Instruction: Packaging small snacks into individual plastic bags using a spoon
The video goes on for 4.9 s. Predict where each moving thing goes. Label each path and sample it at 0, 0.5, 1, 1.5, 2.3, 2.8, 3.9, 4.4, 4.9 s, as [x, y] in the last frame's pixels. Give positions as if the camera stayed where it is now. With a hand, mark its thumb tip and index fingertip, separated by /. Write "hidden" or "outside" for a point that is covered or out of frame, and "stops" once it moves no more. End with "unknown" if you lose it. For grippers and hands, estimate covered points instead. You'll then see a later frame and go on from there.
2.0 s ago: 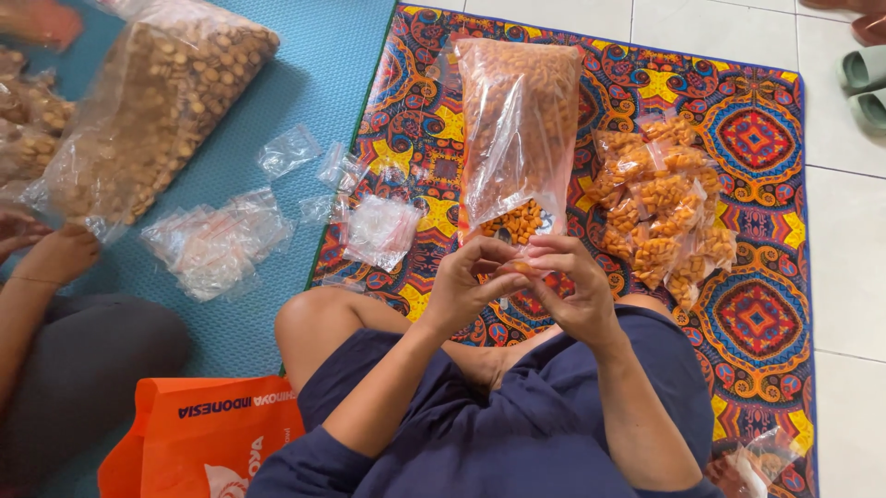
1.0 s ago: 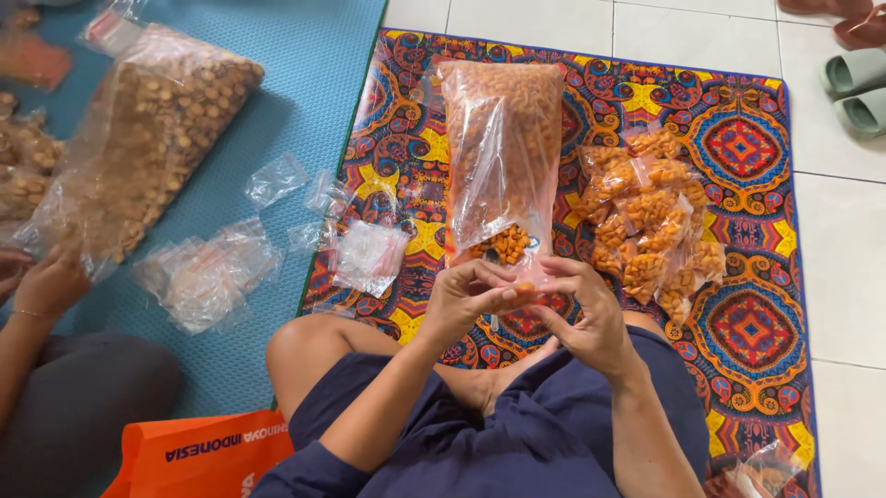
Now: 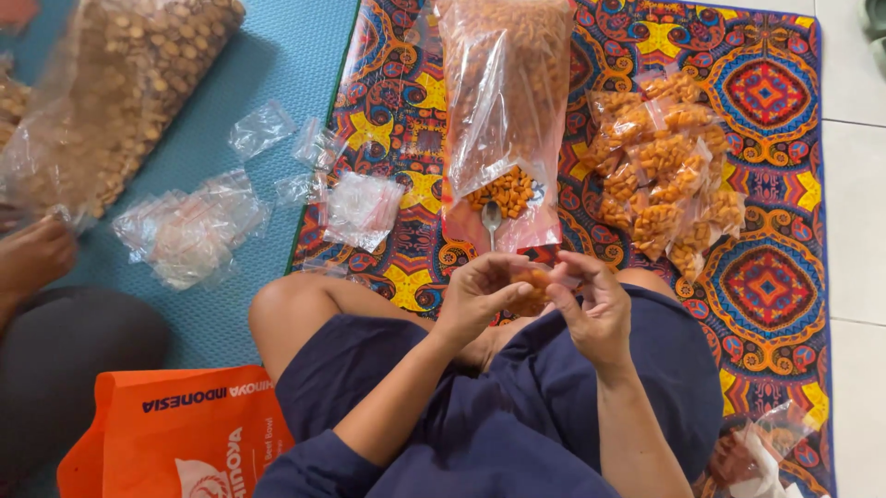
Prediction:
small zip bag of orange snacks: [530, 288] [521, 316] [513, 316] [520, 295] [513, 301] [513, 309] [523, 326] [526, 306] [672, 208]
left hand: [536, 290]/[533, 259] [528, 296]/[527, 282] [527, 294]/[521, 268] [525, 294]/[513, 258] [525, 295]/[517, 268] [534, 304]/[529, 296] [526, 336]/[500, 324] [669, 427]/[700, 413] [441, 336]/[447, 330]
right hand: [548, 286]/[562, 252] [536, 289]/[537, 290] [530, 295]/[540, 286] [536, 299]/[541, 276] [541, 296]/[546, 289] [527, 303]/[538, 304] [555, 318]/[552, 324] [556, 276]/[557, 277] [714, 182]/[704, 183]

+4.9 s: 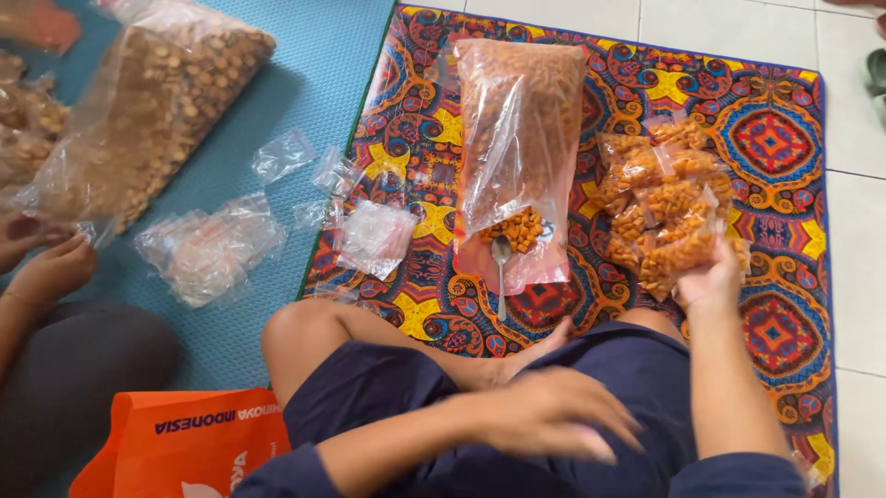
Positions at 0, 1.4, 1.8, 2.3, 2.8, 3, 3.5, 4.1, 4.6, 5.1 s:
small zip bag of orange snacks: [678, 253] [698, 219] stops
small clear zip bag: hidden [377, 237] [489, 349] [496, 340] [499, 340] [495, 336] [478, 358] [476, 359] [471, 344] [472, 350]
left hand: [446, 370]/[452, 363] [397, 260]/[390, 251] [488, 357]/[488, 339] [497, 358]/[489, 337] [488, 352]/[483, 330] [478, 341]/[476, 332] [487, 381]/[502, 319] [490, 385]/[504, 337] [492, 366]/[489, 317] [501, 367]/[492, 325]
right hand: [720, 229]/[710, 229] [552, 341]/[552, 317] [484, 358]/[490, 319] [503, 354]/[503, 347] [515, 335]/[521, 335] [515, 330]/[520, 332] [486, 365]/[491, 367] [482, 382]/[488, 381] [499, 341]/[508, 303] [499, 339]/[495, 343]

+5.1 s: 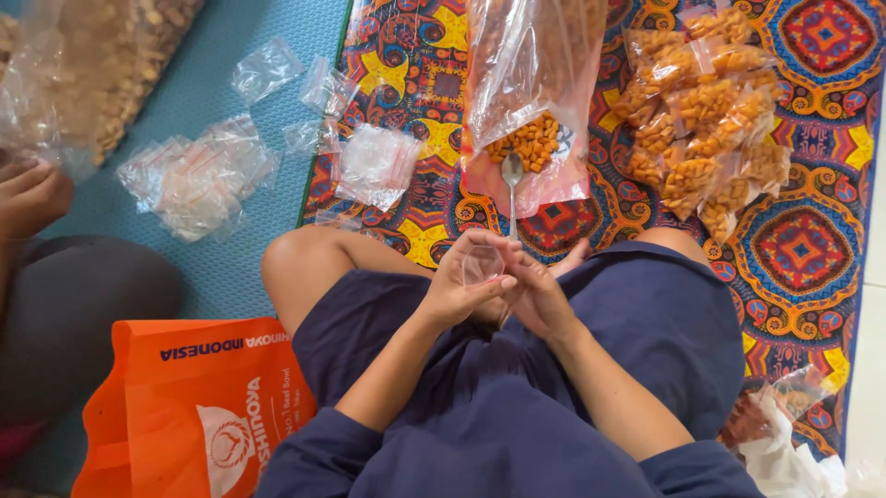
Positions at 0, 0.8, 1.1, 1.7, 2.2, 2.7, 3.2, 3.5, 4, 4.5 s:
small clear zip bag: [483, 267] [433, 232] [440, 228] [448, 225] [447, 225] [448, 221] [453, 225] [453, 228] [474, 219] [472, 217]
metal spoon: [512, 185] [503, 201] [506, 192] [516, 159] [526, 163] [537, 167] [549, 173] [544, 196] [527, 196] [521, 203]
left hand: [515, 282]/[505, 239] [458, 229]/[441, 204] [464, 230]/[449, 206] [471, 227]/[458, 202] [468, 226]/[459, 206] [472, 223]/[460, 199] [473, 225]/[462, 203] [476, 229]/[464, 206] [502, 226]/[484, 199] [497, 224]/[477, 197]
right hand: [511, 256]/[507, 261] [497, 232]/[507, 229] [496, 228]/[507, 230] [515, 163]/[515, 152] [552, 147]/[551, 144] [536, 158]/[530, 128] [563, 192]/[562, 186] [563, 210]/[564, 208] [546, 209]/[544, 204] [557, 217]/[551, 209]

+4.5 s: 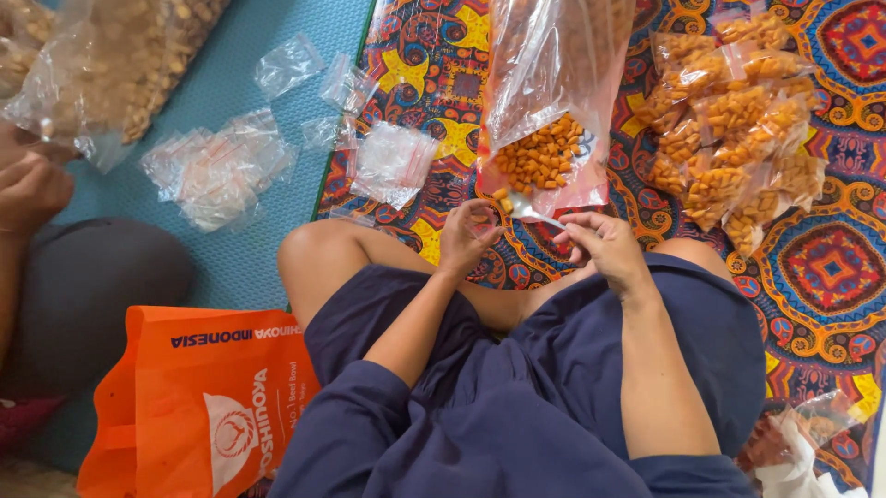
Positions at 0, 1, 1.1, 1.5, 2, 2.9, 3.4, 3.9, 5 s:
metal spoon: [532, 212] [532, 204] [530, 201] [522, 212] [541, 185] [526, 193] [527, 208] [519, 197] [520, 205]
right hand: [568, 227]/[561, 219] [551, 222]/[550, 213] [553, 220]/[550, 212] [555, 232]/[549, 221] [558, 214]/[553, 196] [545, 216]/[541, 205] [559, 230]/[550, 216] [545, 233]/[531, 213] [550, 229]/[543, 216]

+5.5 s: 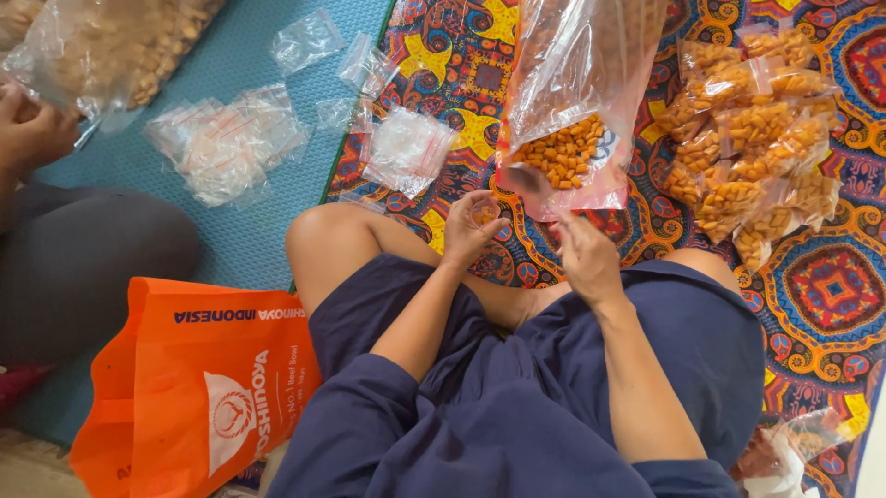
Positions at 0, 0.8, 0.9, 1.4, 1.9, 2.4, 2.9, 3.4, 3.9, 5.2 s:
small clear zip bag: [483, 212] [485, 215] [485, 215] [486, 211] [485, 213] [487, 212] [485, 213] [500, 215] [495, 226] [493, 208]
metal spoon: [537, 190] [552, 210] [553, 209] [545, 201] [544, 194] [555, 211] [552, 212] [529, 221] [499, 254] [549, 209]
left hand: [511, 222]/[492, 194] [511, 226]/[496, 197] [511, 225]/[495, 197] [513, 224]/[495, 191] [511, 224]/[493, 193] [512, 223]/[496, 193] [513, 225]/[496, 191] [525, 228]/[509, 193] [518, 231]/[512, 204] [520, 215]/[498, 176]
right hand: [564, 230]/[553, 209] [571, 232]/[564, 217] [574, 230]/[567, 217] [577, 230]/[566, 213] [572, 230]/[557, 206] [568, 236]/[562, 219] [576, 240]/[569, 221] [552, 264]/[541, 236] [513, 317]/[509, 282] [559, 233]/[560, 218]

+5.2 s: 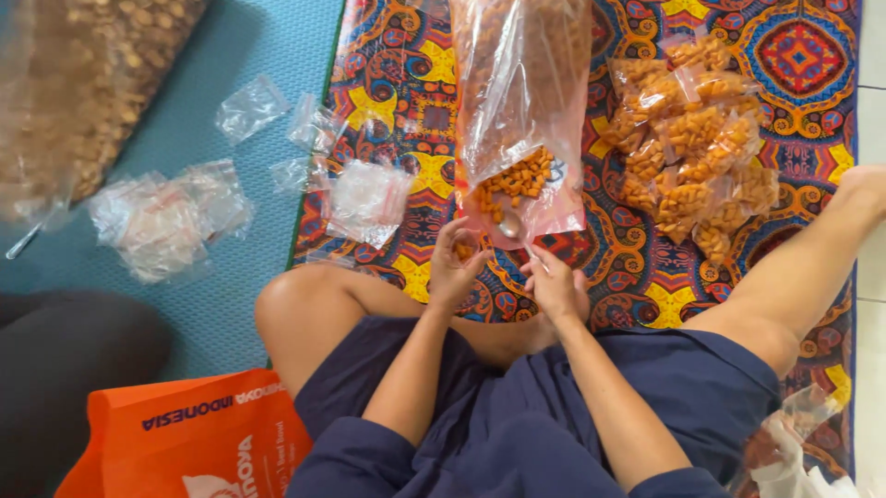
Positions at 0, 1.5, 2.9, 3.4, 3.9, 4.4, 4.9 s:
small clear zip bag: [465, 248] [465, 242] [484, 253] [482, 251] [478, 253] [476, 247] [476, 245]
metal spoon: [521, 237] [506, 232] [530, 244] [535, 224] [518, 225] [504, 225] [520, 238]
left hand: [493, 251]/[465, 216] [493, 247]/[471, 210] [505, 263]/[497, 223] [504, 262]/[498, 231] [500, 262]/[499, 237] [500, 259]/[494, 228] [499, 254]/[485, 219]
right hand: [535, 259]/[533, 244] [523, 254]/[520, 240] [557, 275]/[549, 256] [552, 264]/[548, 241] [539, 257]/[533, 236] [525, 251]/[520, 237] [548, 263]/[538, 245]

